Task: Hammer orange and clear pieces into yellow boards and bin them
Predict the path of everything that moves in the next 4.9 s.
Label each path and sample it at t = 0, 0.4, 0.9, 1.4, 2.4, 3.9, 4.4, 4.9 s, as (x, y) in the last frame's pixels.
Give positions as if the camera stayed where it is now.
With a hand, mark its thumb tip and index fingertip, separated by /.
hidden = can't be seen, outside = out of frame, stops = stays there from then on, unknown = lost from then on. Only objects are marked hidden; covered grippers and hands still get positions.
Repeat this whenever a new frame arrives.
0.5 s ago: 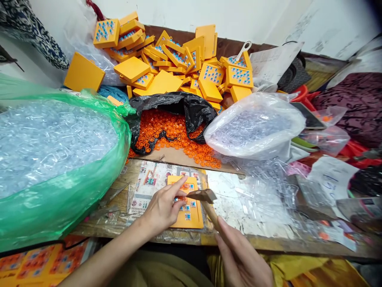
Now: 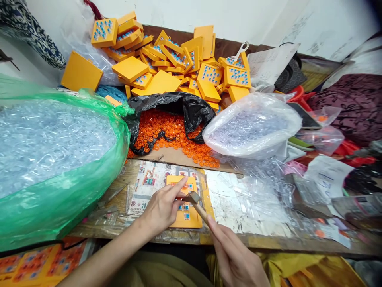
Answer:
wooden-handled hammer: (207, 218) (224, 212) (223, 211) (222, 208) (222, 206) (225, 204) (226, 220) (228, 217)
left hand: (179, 199)/(188, 176) (160, 160)/(165, 154) (164, 153)/(166, 154) (189, 183)/(197, 166) (189, 187)/(190, 163) (186, 160)/(188, 163) (192, 192)/(204, 173) (190, 192)/(196, 167)
right hand: (217, 237)/(207, 217) (219, 223)/(223, 207) (218, 219)/(223, 205) (218, 216)/(221, 202) (224, 220)/(222, 201) (220, 209)/(225, 194) (222, 227)/(223, 211) (227, 229)/(226, 210)

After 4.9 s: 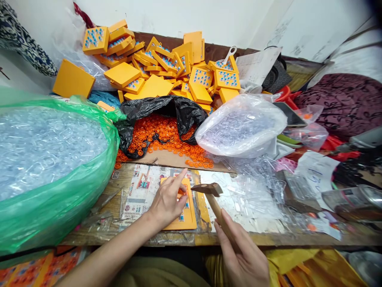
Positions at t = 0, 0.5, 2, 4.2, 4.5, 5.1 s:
wooden-handled hammer: (220, 217) (211, 214) (224, 208) (210, 200) stops
left hand: (184, 194)/(188, 168) (184, 195)/(186, 169) (187, 163)/(192, 163) (163, 180)/(158, 172) (164, 178)/(159, 171) (192, 163)/(196, 161)
right hand: (220, 229)/(217, 210) (217, 228)/(210, 207) (217, 215)/(224, 199) unknown

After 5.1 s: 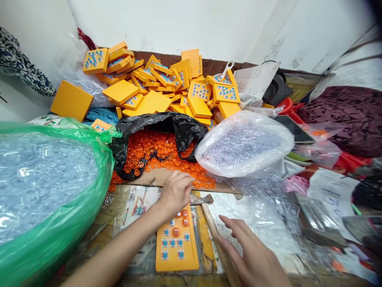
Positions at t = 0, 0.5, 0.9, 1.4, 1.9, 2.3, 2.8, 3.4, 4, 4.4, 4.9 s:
wooden-handled hammer: (215, 234) (216, 231) (216, 260) (200, 273) (222, 252) (223, 252) (217, 262) (196, 276) (218, 267) (199, 277) (196, 279)
orange button cap: hidden hidden (175, 237) (172, 243) stops
orange button cap: hidden hidden hidden hidden hidden hidden (165, 199) (164, 243) stops
left hand: (191, 186)/(197, 184) (181, 184)/(186, 184) (174, 245)/(180, 226) (168, 245)/(172, 221) (160, 171)/(164, 170) (162, 174)/(165, 172) (164, 201)/(167, 193) (161, 247)/(165, 223) (163, 245)/(166, 221) (161, 250)/(169, 226) (160, 246)/(164, 218)
right hand: (220, 237)/(218, 219) (211, 235)/(211, 224) (221, 286)/(216, 253) outside/(205, 272) (215, 264)/(219, 238) (216, 265)/(220, 239) (215, 273)/(215, 247) outside/(195, 270) (215, 286)/(214, 256) outside/(195, 270) outside/(194, 273)

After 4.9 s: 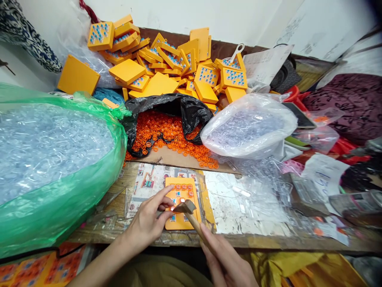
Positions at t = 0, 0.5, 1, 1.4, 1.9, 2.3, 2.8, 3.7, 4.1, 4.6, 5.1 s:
wooden-handled hammer: (201, 232) (205, 231) (203, 229) (201, 230) (221, 213) (224, 211) (220, 213) hidden hidden (226, 210) (224, 211)
left hand: (168, 210)/(172, 187) (170, 211)/(174, 188) (168, 211)/(173, 188) (169, 210)/(176, 189) (157, 170)/(159, 162) (157, 158)/(159, 156) (152, 186)/(157, 187) (172, 221)/(175, 204) (170, 221)/(172, 203) (184, 162)/(188, 162) (185, 162)/(188, 166)
right hand: (210, 251)/(200, 226) (215, 249)/(206, 224) (213, 246)/(204, 221) (213, 247)/(204, 221) (216, 221)/(220, 205) (218, 219)/(224, 201) (215, 222)/(220, 205) unknown

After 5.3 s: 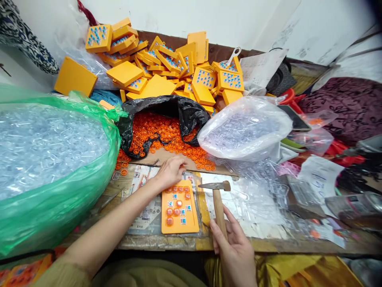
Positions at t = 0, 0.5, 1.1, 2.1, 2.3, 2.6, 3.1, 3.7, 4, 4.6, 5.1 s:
wooden-handled hammer: (220, 214) (224, 241) (210, 237) (228, 226) (228, 226) (223, 225) (200, 227) (196, 224) (213, 204) (199, 199) (207, 213)
clear plastic cap: hidden hidden hidden hidden hidden (141, 163) (171, 203) (170, 203) (171, 204) hidden hidden
left hand: (182, 170)/(186, 168) (180, 212)/(190, 194) (177, 213)/(186, 189) (76, 143)/(74, 136) (77, 142)/(79, 137) (137, 169)/(133, 152) (171, 204)/(173, 190) (165, 202)/(175, 188) (164, 201)/(165, 186) (180, 198)/(177, 189) (173, 204)/(172, 190)
right hand: (213, 222)/(220, 205) (221, 252)/(221, 232) (218, 257)/(211, 232) (218, 238)/(228, 218) (218, 238)/(227, 219) (215, 235)/(224, 216) (199, 241)/(198, 220) (200, 241)/(193, 220) (205, 213)/(208, 196) (197, 198)/(193, 182) (216, 137)/(219, 133)

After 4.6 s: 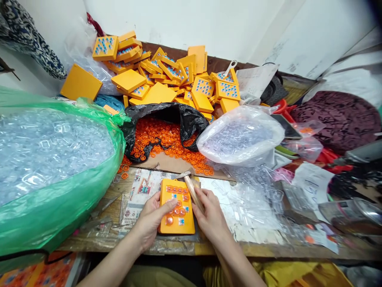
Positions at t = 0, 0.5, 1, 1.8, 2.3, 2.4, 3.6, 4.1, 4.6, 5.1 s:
wooden-handled hammer: (198, 203) (205, 217) stops
yellow board: (177, 207) (175, 211) (174, 211) (171, 207) (173, 210) (172, 211) (174, 215) (173, 215) (170, 209) (169, 204)
orange button cap: (178, 204) (175, 210) (174, 210) hidden hidden hidden hidden hidden (168, 208) (169, 201)
orange button cap: (186, 192) (184, 193) (182, 193) (182, 192) (185, 198) (185, 196) hidden hidden (175, 189) (173, 183)
orange button cap: (186, 199) (185, 202) (184, 201) (183, 200) (186, 205) (185, 203) hidden hidden (177, 197) (176, 190)
orange button cap: (176, 211) (171, 219) (170, 220) hidden hidden hidden hidden hidden (166, 217) hidden
orange button cap: (169, 221) (163, 230) (163, 230) (162, 233) (161, 236) (162, 236) (162, 237) (160, 239) (158, 229) (162, 223)
orange button cap: (183, 212) (179, 219) (178, 219) hidden hidden hidden hidden hidden (174, 216) (174, 208)
small clear plastic cap: hidden hidden (220, 153) (181, 208) (182, 214) (182, 213) hidden hidden (179, 208) (177, 198)
left hand: (181, 201)/(177, 193) (174, 207)/(172, 194) (172, 206)/(170, 193) (169, 212)/(166, 196) (168, 218)/(167, 200) (168, 216)/(167, 197) (162, 201)/(167, 191) (163, 203)/(166, 191) (155, 193)/(159, 189) (166, 210)/(158, 184)
right hand: (196, 202)/(192, 187) (215, 143)/(217, 139) (216, 157)/(216, 152) (183, 211)/(184, 208) (184, 214)/(194, 210) (187, 212)/(193, 203) (175, 207)/(178, 203) (173, 206)/(190, 192) (233, 196)/(224, 192) (192, 212)/(191, 208)

